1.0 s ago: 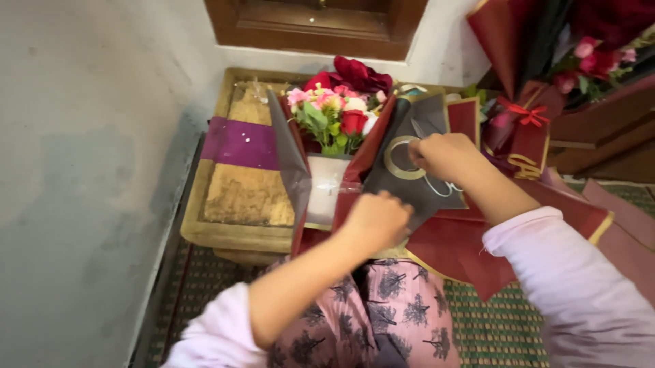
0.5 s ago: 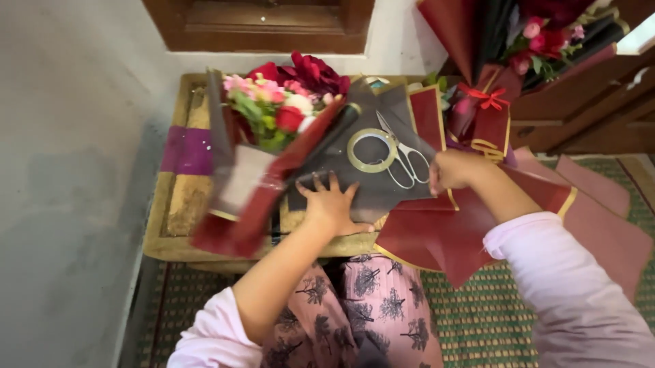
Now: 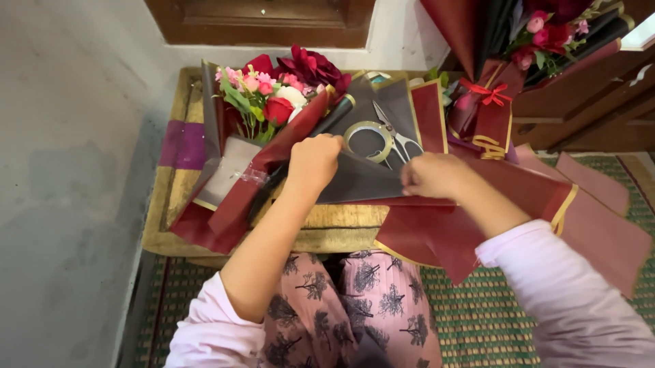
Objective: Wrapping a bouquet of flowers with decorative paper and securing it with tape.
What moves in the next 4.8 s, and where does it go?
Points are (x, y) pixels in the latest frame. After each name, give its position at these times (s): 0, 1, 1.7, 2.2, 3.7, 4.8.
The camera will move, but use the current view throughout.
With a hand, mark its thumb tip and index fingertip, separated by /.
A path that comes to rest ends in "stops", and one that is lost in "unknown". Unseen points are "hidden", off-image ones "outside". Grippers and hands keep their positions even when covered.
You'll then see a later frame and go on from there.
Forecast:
wrapped flower bouquet: (261, 140) (261, 140) (261, 140) (261, 140) (261, 140) (225, 86)
gray gold-edged wrapping sheet: (366, 169) (404, 124) (387, 106) (408, 89) (465, 37) (394, 135)
left hand: (328, 150)/(336, 148) (309, 151)/(322, 143) (262, 77)/(262, 71) (238, 77)/(247, 76) (315, 198)/(330, 169) (245, 151)/(167, 86)
right hand: (409, 195)/(410, 186) (451, 93)/(463, 88) (510, 33)/(531, 26) (505, 60)/(539, 44) (470, 84)/(466, 64) (318, 160)/(313, 156)

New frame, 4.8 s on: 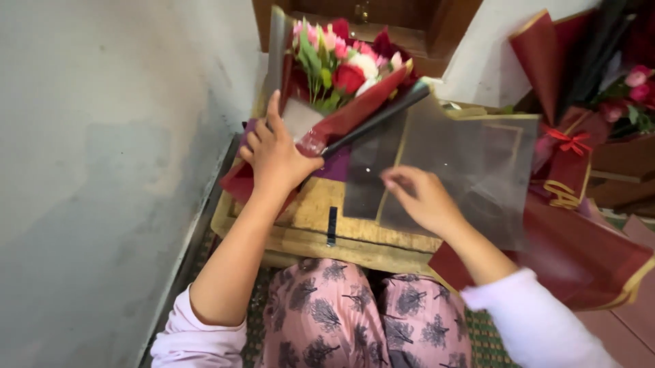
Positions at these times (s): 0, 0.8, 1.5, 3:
wrapped flower bouquet: (322, 102) (320, 18) (323, 15) (336, 45)
gray gold-edged wrapping sheet: (461, 174) (453, 166) (453, 166) (443, 161)
left hand: (320, 162)/(271, 94) (353, 85)/(302, 62) (358, 77)/(296, 59) (390, 147)/(384, 139)
right hand: (388, 184)/(382, 178) (354, 94)/(351, 81) (358, 83)/(358, 80) (439, 215)/(433, 185)

